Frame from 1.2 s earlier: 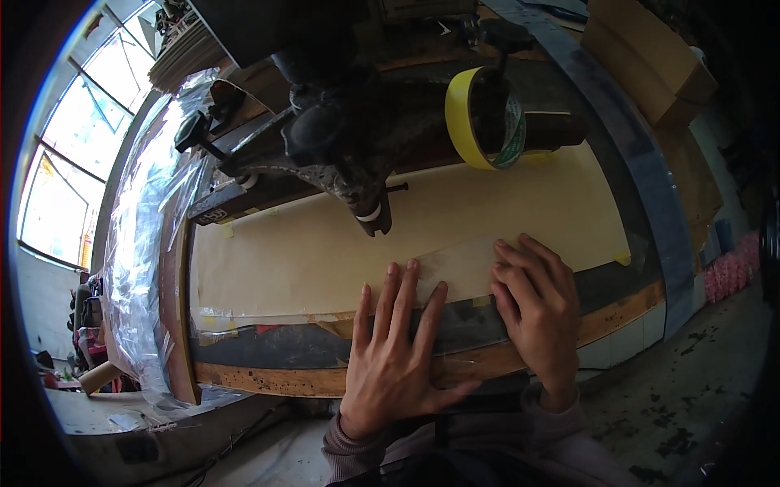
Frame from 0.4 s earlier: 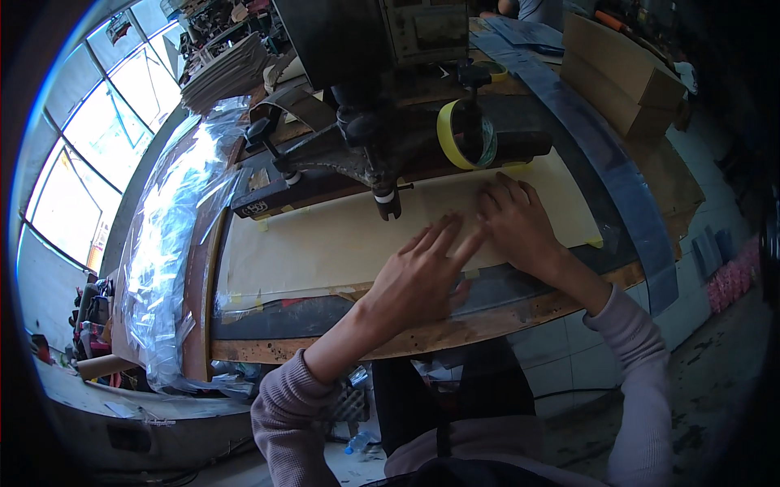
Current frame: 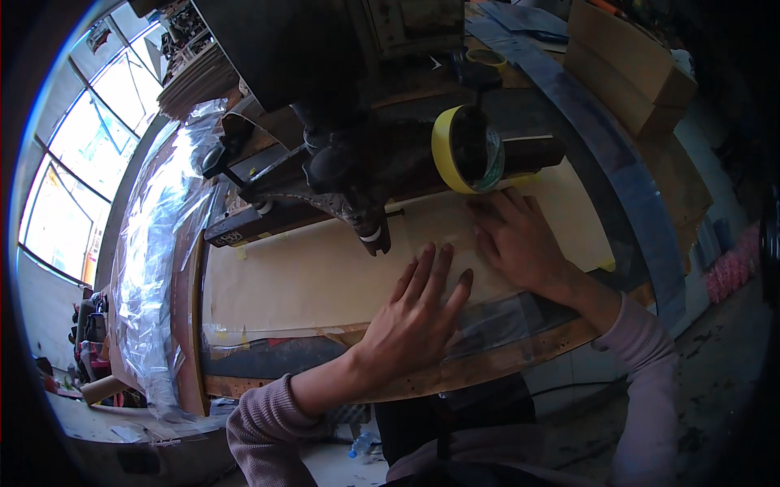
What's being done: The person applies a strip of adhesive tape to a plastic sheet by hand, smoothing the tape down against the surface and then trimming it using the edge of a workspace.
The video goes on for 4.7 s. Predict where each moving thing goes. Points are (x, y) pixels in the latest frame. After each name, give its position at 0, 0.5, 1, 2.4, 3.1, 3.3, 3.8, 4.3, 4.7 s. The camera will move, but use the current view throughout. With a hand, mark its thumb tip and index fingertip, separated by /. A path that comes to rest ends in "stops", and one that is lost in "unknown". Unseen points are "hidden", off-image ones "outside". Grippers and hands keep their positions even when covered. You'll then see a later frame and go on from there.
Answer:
clear plastic sheet: (467, 262) (461, 268) (462, 269) (458, 268) (458, 268) (458, 268) (457, 267) (458, 265) (463, 280)
left hand: (448, 320)/(464, 271) (437, 314)/(448, 267) (444, 309)/(447, 263) (440, 304)/(443, 256) (436, 306)/(442, 257) (435, 305)/(441, 255) (435, 304)/(441, 255) (434, 305)/(443, 255) (453, 319)/(464, 275)
right hand: (478, 232)/(475, 208) (479, 237)/(477, 207) (478, 232)/(475, 203) (480, 228)/(479, 212) (480, 230)/(476, 209) (480, 229)/(476, 208) (479, 228)/(474, 206) (480, 230)/(476, 209) (466, 271)/(479, 260)

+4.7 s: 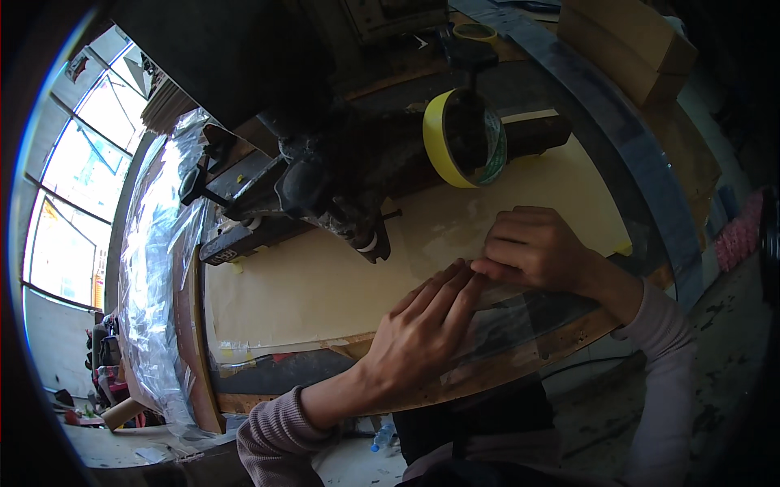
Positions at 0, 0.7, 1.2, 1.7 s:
right hand: (474, 269)/(487, 256) (473, 278)/(488, 265) (474, 290)/(497, 275) (474, 291)/(497, 276)

